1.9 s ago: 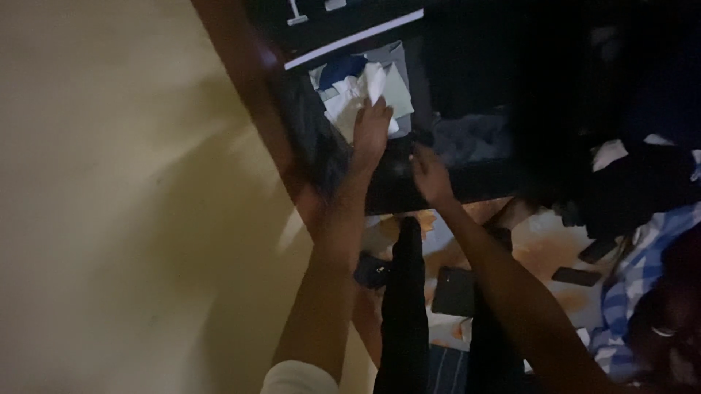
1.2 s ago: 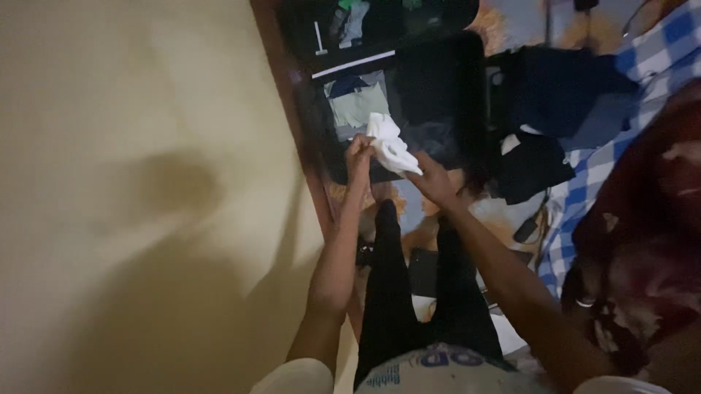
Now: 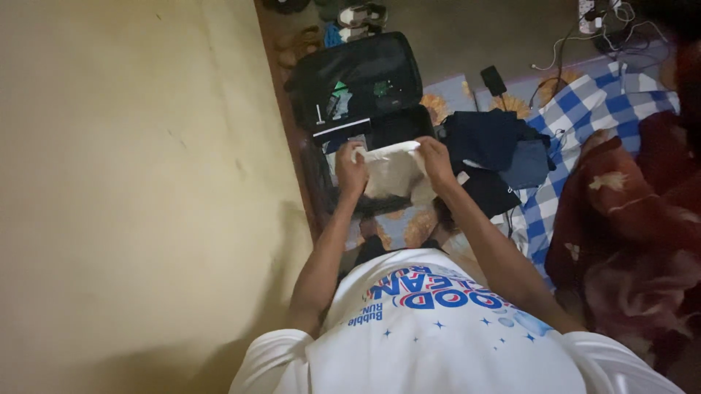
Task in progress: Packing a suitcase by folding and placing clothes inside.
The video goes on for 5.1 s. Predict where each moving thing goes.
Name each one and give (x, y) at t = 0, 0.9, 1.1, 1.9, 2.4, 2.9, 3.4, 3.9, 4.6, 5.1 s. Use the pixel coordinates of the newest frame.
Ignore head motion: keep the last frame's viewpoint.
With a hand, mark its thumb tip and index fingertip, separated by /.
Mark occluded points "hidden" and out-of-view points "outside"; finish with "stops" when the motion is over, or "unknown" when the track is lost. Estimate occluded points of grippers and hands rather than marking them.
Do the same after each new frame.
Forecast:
white garment: (391, 171) (388, 169) (376, 154) (372, 153) (393, 161) (376, 164) (366, 128) (376, 87) (378, 99) (379, 165)
left hand: (359, 153)/(361, 145) (372, 139)/(380, 143) (357, 134)/(368, 131) (331, 139)/(337, 148) (390, 172)/(385, 169) (354, 131)/(357, 145) (307, 123)/(344, 107) (336, 89)/(372, 76) (332, 94)/(359, 80) (386, 164)/(381, 157)
right hand: (422, 141)/(413, 146) (388, 168)/(397, 139) (386, 182)/(399, 150) (409, 125)/(390, 131) (401, 108)/(393, 116) (399, 150)/(401, 151) (420, 126)/(428, 112) (366, 144)/(369, 121) (391, 131)/(391, 130) (386, 111)/(375, 118)

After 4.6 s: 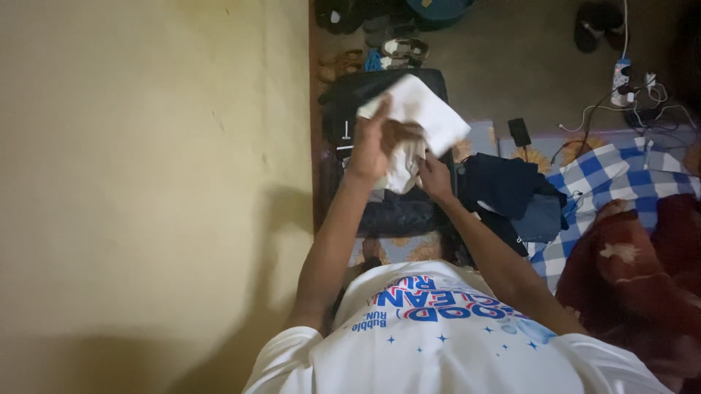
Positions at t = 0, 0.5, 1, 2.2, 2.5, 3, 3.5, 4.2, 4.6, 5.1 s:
white garment: (418, 123) (403, 186) (393, 193) (407, 191) (402, 195) (400, 183) (398, 179) (393, 191) (416, 169) (408, 169)
left hand: (387, 103)/(411, 98) (408, 187)/(403, 180) (388, 167)/(392, 171) (399, 172)/(396, 167) (399, 172)/(396, 171) (393, 173)/(391, 173) (360, 161)/(368, 157) (446, 178)/(462, 185) (330, 127)/(345, 124) (394, 172)/(389, 158)
right hand: (419, 157)/(418, 157) (420, 136)/(408, 141) (401, 187)/(399, 179) (405, 168)/(406, 164) (405, 170)/(406, 166) (409, 164)/(414, 157) (428, 163)/(421, 167) (404, 191)/(398, 181) (405, 188)/(413, 175) (419, 156)/(422, 156)

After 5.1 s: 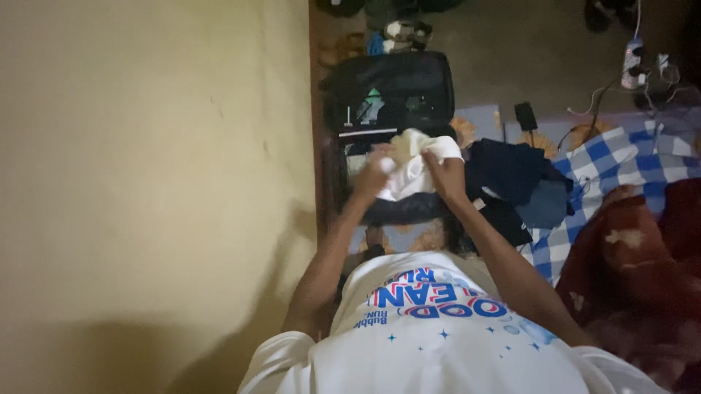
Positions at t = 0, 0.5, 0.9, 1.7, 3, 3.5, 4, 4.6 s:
white garment: (414, 164) (416, 201) (408, 194) (411, 180) (396, 183) (410, 178) (403, 189) (398, 170)
left hand: (400, 167)/(394, 152) (419, 179)/(413, 172) (401, 192)/(410, 182) (412, 186)/(402, 178) (376, 167)/(371, 162) (386, 169)/(390, 168) (396, 179)/(391, 167) (379, 162)/(378, 149)
right hand: (426, 151)/(428, 151) (437, 182)/(424, 170) (420, 187)/(424, 170) (413, 166)/(423, 168) (422, 160)/(409, 162) (425, 155)/(414, 158) (426, 166)/(423, 171) (421, 156)/(412, 157)

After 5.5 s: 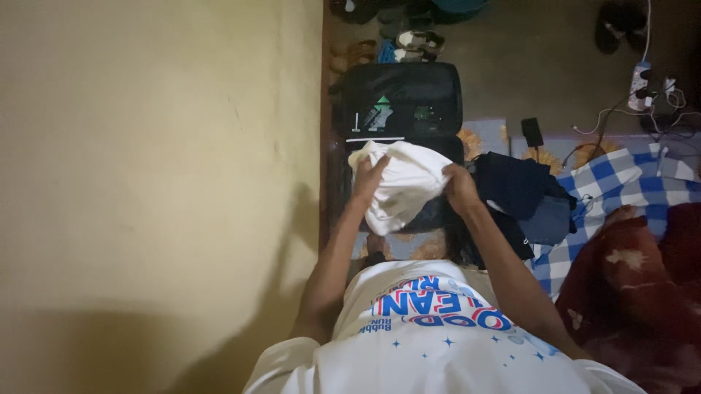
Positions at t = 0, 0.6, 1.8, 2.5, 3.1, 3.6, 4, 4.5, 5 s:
white garment: (402, 183) (424, 174) (390, 176) (421, 180) (393, 184) (422, 184) (424, 190) (409, 180) (406, 163)
left hand: (388, 156)/(388, 159) (409, 187)/(404, 171) (361, 140)/(359, 145) (395, 151)/(398, 168) (370, 146)/(360, 159) (410, 178)/(409, 177) (411, 173)/(414, 175) (403, 172)/(399, 166) (391, 149)/(404, 142)
right hand: (448, 173)/(443, 173) (440, 148)/(423, 152) (419, 160)/(417, 158) (437, 147)/(448, 143) (420, 171)/(419, 172) (435, 149)/(423, 161) (422, 178)/(426, 170) (432, 164)/(428, 163) (427, 164)/(423, 166)

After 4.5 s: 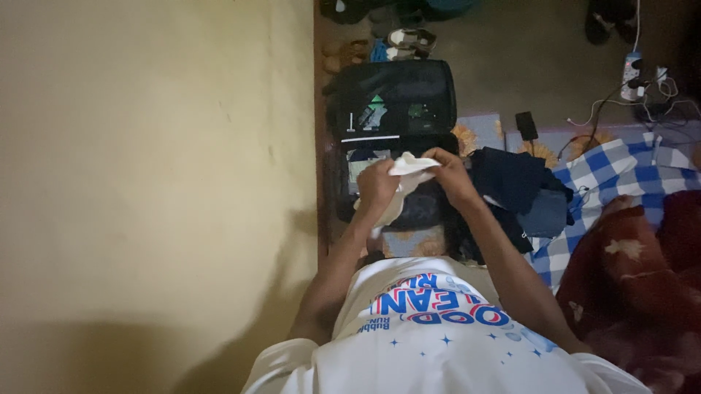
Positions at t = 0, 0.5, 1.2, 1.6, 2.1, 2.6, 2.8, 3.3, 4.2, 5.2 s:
white garment: (404, 181) (400, 164) (430, 127) (405, 171) (406, 205) (400, 181) (406, 174) (417, 185) (391, 167) (395, 164)
left hand: (398, 173)/(394, 168) (384, 151)/(397, 143) (404, 121)/(424, 94) (423, 151)/(401, 123) (382, 162)/(394, 167) (393, 157)/(394, 160) (410, 164)/(402, 152) (399, 163)/(398, 157) (299, 166)/(295, 155) (300, 157)/(302, 146)
right hand: (426, 164)/(422, 163) (421, 165)/(417, 166) (420, 164)/(426, 160) (428, 146)/(427, 158) (410, 183)/(403, 160) (417, 171)/(411, 160) (417, 158)/(418, 158) (416, 156)/(420, 163) (484, 154)/(488, 142) (498, 134)/(495, 121)

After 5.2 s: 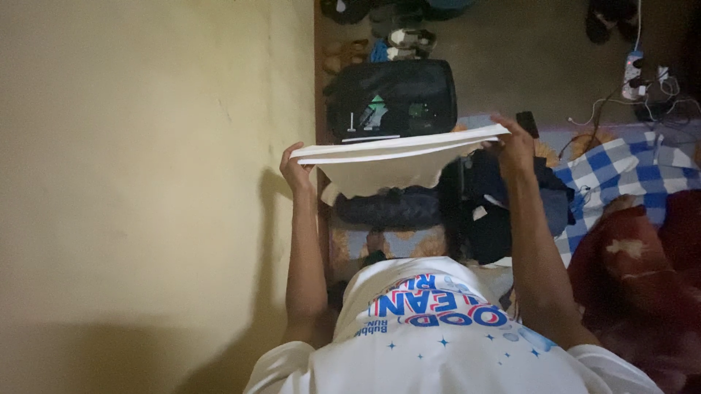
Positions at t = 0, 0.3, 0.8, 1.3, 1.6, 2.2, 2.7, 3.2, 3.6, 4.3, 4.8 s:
white garment: (394, 161) (396, 148) (403, 145) (401, 187) (404, 182) (407, 156) (408, 149) (407, 144) (404, 149) (407, 160) (396, 176)
left hand: (299, 155)/(301, 143) (299, 149)/(302, 138) (290, 129)/(296, 137) (320, 157)/(326, 156) (331, 159)/(329, 160) (305, 139)/(308, 158) (311, 137)/(316, 139) (297, 133)/(296, 127) (309, 137)/(310, 141) (397, 160)/(395, 154) (384, 159)/(381, 150)
right hand: (497, 129)/(494, 116) (484, 139)/(488, 125) (539, 124)/(535, 129) (477, 164)/(473, 172) (471, 162)/(468, 169) (502, 128)/(502, 146) (520, 121)/(509, 120) (516, 123)/(509, 122) (504, 130)/(505, 127) (407, 167)/(405, 156) (416, 164)/(412, 156)

